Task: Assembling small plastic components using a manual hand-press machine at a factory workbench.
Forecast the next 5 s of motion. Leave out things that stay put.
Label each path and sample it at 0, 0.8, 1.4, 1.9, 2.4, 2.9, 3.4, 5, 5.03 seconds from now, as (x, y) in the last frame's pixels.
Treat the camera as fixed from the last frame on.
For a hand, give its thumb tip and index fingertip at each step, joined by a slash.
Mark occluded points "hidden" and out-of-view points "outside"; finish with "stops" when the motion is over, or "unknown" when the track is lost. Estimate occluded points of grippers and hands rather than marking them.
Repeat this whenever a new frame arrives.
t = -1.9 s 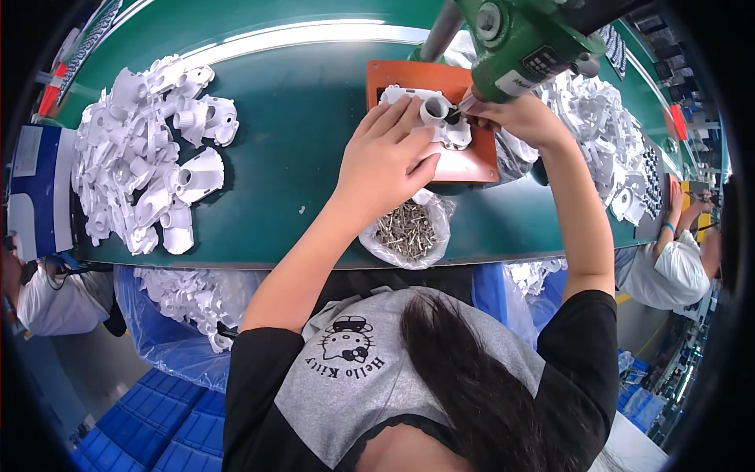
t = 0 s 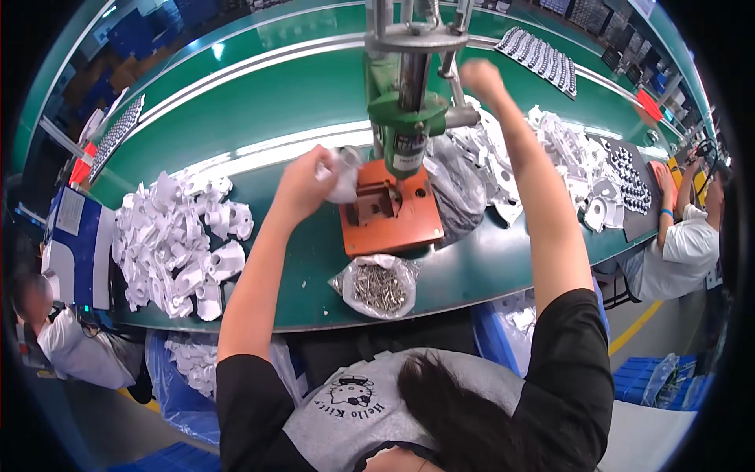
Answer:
white plastic housing: (342, 172) (286, 85) stops
white plastic housing: (231, 219) (231, 219) (215, 247) (215, 245) (275, 257) (304, 286) (340, 248) (354, 209) (354, 209)
white plastic cover plate: hidden hidden (497, 194) (422, 252) (334, 254) (337, 270) (353, 250) hidden hidden
left hand: (319, 178)/(313, 169) (239, 234)/(234, 226) (239, 244)/(217, 228) (231, 230)/(218, 228) (280, 220)/(288, 224) (310, 240)/(321, 252) (327, 249)/(331, 237) (363, 226)/(360, 216) (363, 225)/(360, 216)
right hand: (441, 71)/(443, 70) (465, 97)/(467, 96) (490, 178)/(483, 163) (417, 245)/(404, 219) (344, 249)/(326, 219) (343, 261)/(331, 236) (356, 241)/(366, 208) (383, 187)/(376, 176) (382, 188)/(375, 179)

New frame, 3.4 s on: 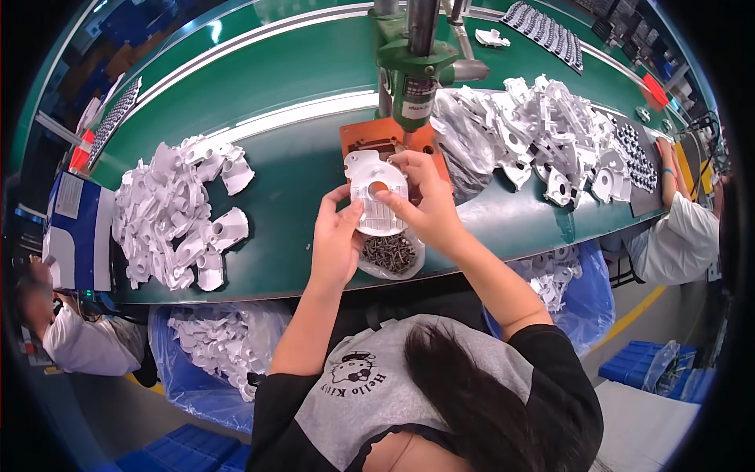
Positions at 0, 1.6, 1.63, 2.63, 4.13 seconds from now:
white plastic housing: (373, 186) (384, 155) (384, 156) (375, 162) (372, 162)
left hand: (353, 198)/(357, 187) (390, 179)/(387, 169) stops
right hand: (384, 190)/(396, 159) (413, 142)/(405, 132) (412, 143)/(405, 135) (422, 148)/(428, 140) (415, 141)/(418, 145)

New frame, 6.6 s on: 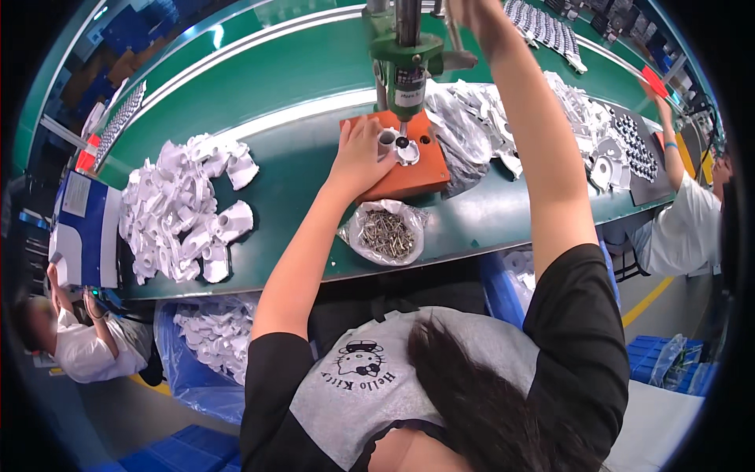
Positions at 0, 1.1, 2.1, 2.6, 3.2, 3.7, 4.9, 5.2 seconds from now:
white plastic housing: (393, 145) (330, 122) (350, 66) stops
white plastic housing: (241, 168) (241, 168) (273, 164) (381, 196) (371, 170) (413, 145) (392, 145) (388, 145)
white plastic cover plate: hidden hidden (523, 164) (448, 164) (377, 187) hidden hidden hidden
left hand: (395, 150)/(383, 126) (330, 136)/(307, 117) (260, 156)/(254, 159) (357, 183)/(369, 180) (357, 186)/(346, 168) (398, 169)/(392, 155) stops
right hand: outside (503, 193)/(513, 163) (526, 168)/(533, 166) (469, 195)/(474, 189) (402, 229)/(397, 221) (452, 132)/(446, 128) (426, 139)/(422, 131) (416, 154)/(414, 144)

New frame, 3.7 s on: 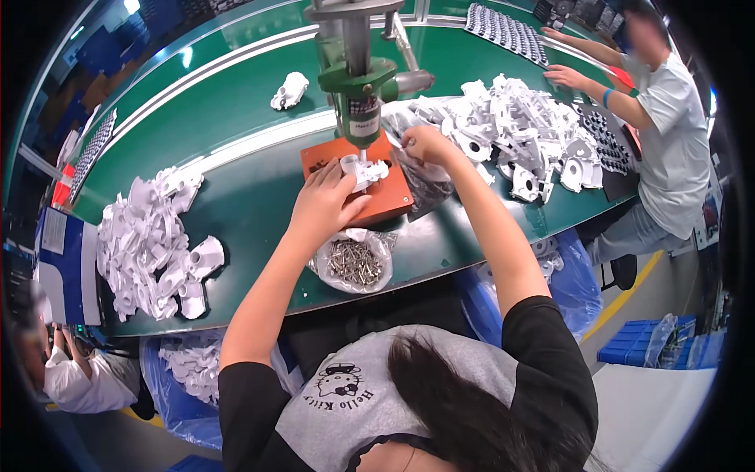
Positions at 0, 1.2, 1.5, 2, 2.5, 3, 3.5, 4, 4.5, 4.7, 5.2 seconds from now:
white plastic housing: (365, 172) (347, 173) stops
right hand: (409, 148)/(403, 145) (381, 161)/(377, 153) (372, 178)/(369, 168) (371, 257)/(367, 250) (363, 264)/(359, 257) (362, 256)/(356, 250) (394, 176)/(389, 169) (370, 156)/(378, 152) (371, 162)/(375, 154) (377, 182)/(371, 164) (392, 184)/(388, 160)

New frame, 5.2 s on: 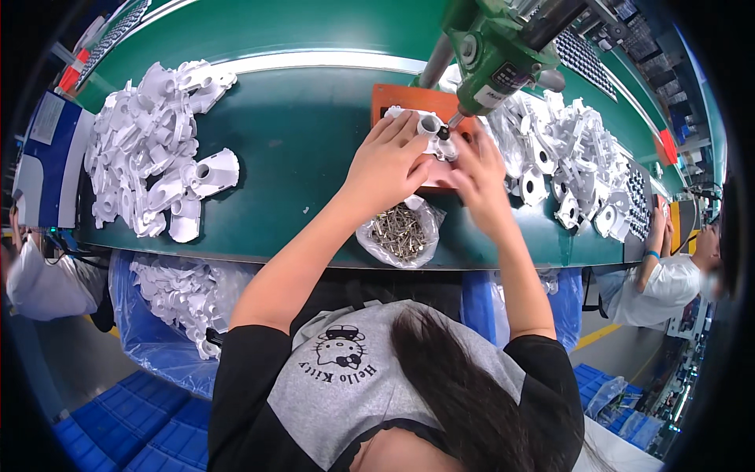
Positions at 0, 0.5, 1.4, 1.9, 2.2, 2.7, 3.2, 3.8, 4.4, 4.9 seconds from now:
white plastic housing: (429, 131) (407, 126) (532, 165) (358, 39) (472, 19) stops
white plastic housing: (214, 172) (214, 172) (214, 172) (214, 172) (214, 172) (250, 143) (331, 36) (388, 197) (425, 208) (448, 187)
white plastic cover plate: hidden hidden hidden (537, 192) (537, 192) (537, 200) (535, 198) (498, 241) (450, 221) (473, 204)
metal hand-press lever: hidden (544, 25) (652, 97) (559, 51) stops
left hand: (429, 161)/(421, 138) (432, 167)/(432, 137) (422, 139)/(417, 99) (361, 73)/(338, 57) (309, 89)/(288, 66) (247, 141)/(243, 126) (326, 41)/(317, 37) (364, 206)/(360, 174) (409, 217)/(405, 186) (421, 221)/(417, 196)
right hand: (462, 162)/(466, 135) outside (687, 99)/(673, 80) (555, 183)/(558, 170) (512, 198)/(529, 184) (523, 202)/(522, 209) (529, 203)/(523, 214) (488, 247)/(506, 182) (416, 233)/(429, 173) (438, 202)/(456, 165)

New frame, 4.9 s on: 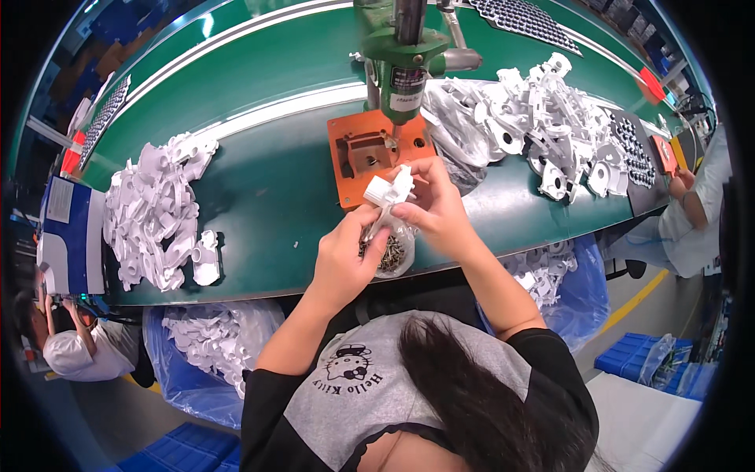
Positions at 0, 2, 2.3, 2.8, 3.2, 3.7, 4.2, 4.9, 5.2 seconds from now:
white plastic housing: (386, 192) (382, 147) stops
left hand: (382, 229)/(372, 208) (404, 197)/(381, 164) (403, 196)/(381, 163) (403, 195)/(382, 160) (390, 178)/(379, 158) (381, 170)/(376, 161) (377, 170)/(376, 159) (375, 172)/(373, 161) (377, 173)/(378, 154)
right hand: (389, 208)/(403, 171) (411, 141)/(410, 134) (407, 144)/(406, 139) (402, 163)/(400, 146) (412, 198)/(407, 186) (383, 254)/(375, 248) (376, 255)/(379, 248) (401, 204)/(404, 200) (412, 136)/(414, 134)

